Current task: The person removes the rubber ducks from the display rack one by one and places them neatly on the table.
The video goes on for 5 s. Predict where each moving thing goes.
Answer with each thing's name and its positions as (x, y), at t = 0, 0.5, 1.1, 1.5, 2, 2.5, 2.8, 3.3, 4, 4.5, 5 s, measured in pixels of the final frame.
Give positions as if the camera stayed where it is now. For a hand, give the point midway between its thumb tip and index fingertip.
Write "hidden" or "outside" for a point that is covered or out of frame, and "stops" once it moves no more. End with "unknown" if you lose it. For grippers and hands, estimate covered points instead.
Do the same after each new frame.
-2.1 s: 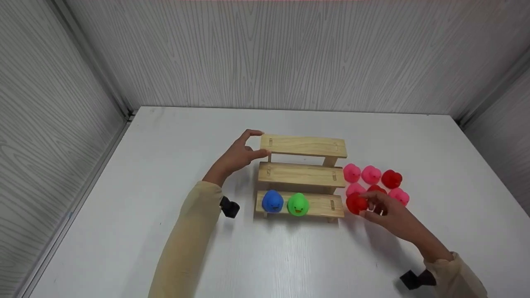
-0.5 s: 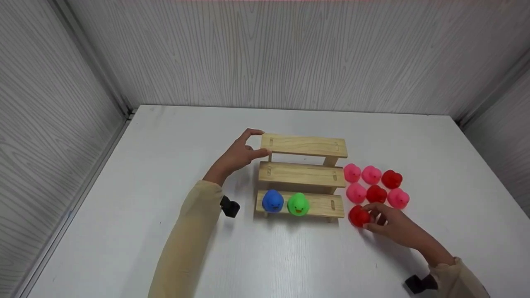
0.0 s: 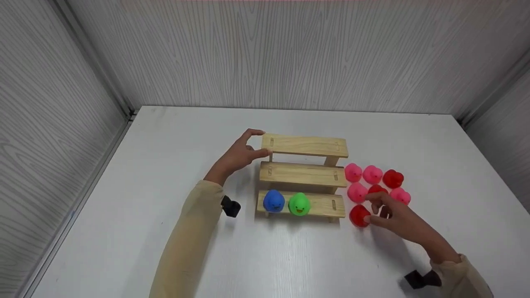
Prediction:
green rubber duck: (299, 204) (299, 204) (299, 204) (299, 204) (299, 204) (299, 204) (299, 204) (300, 204) (332, 198) (361, 197) (379, 201)
right hand: (360, 207) (337, 202) (310, 205) (302, 204) (301, 206) (300, 206) (299, 205) (300, 205) (332, 199) (361, 197) (381, 201)

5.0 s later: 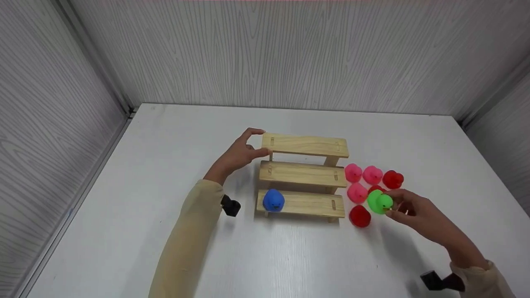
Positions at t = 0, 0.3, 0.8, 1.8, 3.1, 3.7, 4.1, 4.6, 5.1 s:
green rubber duck: (379, 202) (388, 207) (386, 215) (383, 219) hidden (383, 219) stops
right hand: (381, 202) (389, 206) (387, 215) (382, 219) (340, 196) (302, 197) (288, 198) (272, 198) (270, 199)

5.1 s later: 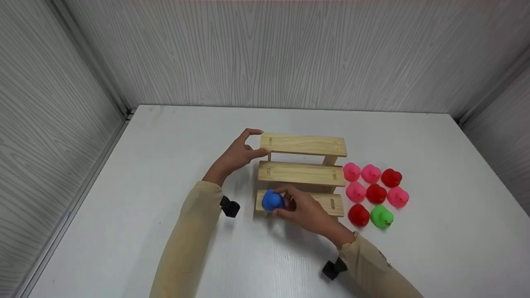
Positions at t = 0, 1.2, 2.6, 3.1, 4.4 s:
blue rubber duck: (272, 201) (344, 203) (413, 210) (407, 217) (406, 218)
right hand: (269, 199) (344, 203) (411, 208) (407, 216) (417, 200)

